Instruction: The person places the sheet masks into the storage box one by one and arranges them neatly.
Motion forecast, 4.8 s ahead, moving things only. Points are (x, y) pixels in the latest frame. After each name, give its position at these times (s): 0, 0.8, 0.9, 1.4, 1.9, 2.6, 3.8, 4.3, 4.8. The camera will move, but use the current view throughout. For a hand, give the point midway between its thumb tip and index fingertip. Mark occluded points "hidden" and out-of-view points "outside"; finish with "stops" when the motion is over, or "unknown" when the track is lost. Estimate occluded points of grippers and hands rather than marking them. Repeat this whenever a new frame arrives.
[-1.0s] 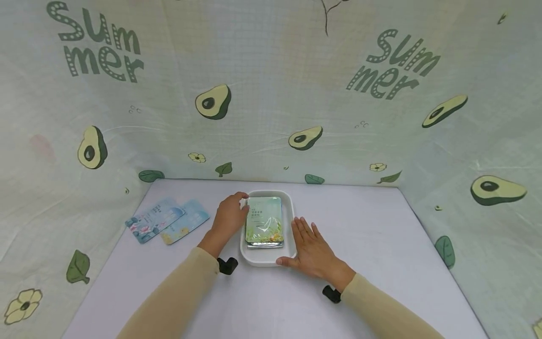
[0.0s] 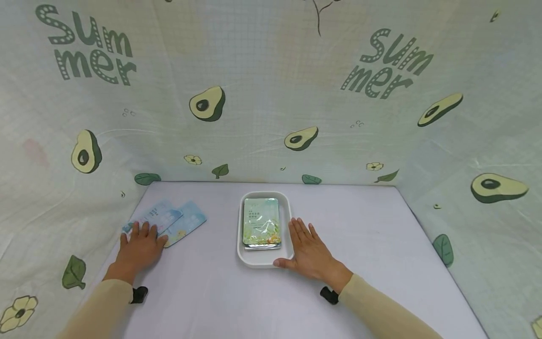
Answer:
blue sheet mask packet with pink flowers: (152, 222) (201, 234) (200, 234) (197, 235) (198, 233) (199, 234) (200, 224) (199, 225) (202, 217)
blue sheet mask packet with yellow flowers: (181, 224) (191, 220) stops
left hand: (156, 235) (203, 243) (197, 238) (191, 232) (190, 229) (190, 230) (184, 215) (183, 217) (187, 207)

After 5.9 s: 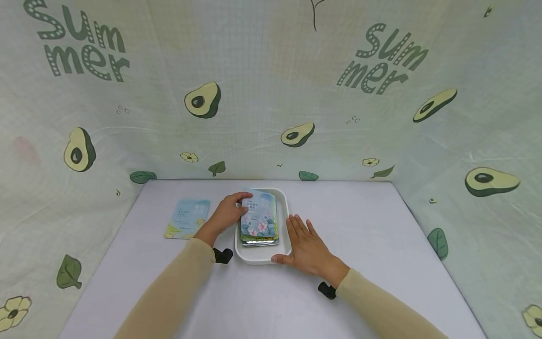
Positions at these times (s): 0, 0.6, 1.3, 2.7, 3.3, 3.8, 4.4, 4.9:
blue sheet mask packet with yellow flowers: (188, 218) (188, 218) (189, 219) (195, 228) (194, 222) (194, 219) stops
left hand: (250, 204) (245, 199) (192, 218) (193, 224) (186, 219) (184, 214) (179, 209) (179, 210)

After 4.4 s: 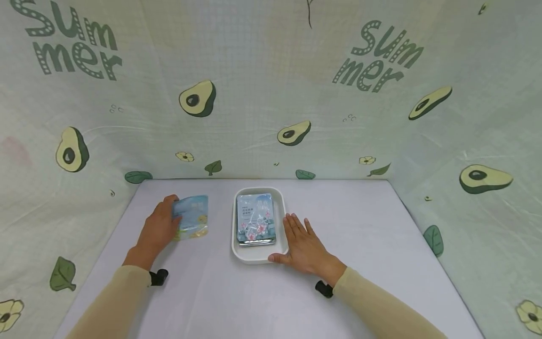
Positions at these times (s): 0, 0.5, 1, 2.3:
blue sheet mask packet with yellow flowers: (191, 218) (188, 217) (192, 216) (255, 212)
left hand: (175, 209) (174, 210) (175, 206) (246, 201)

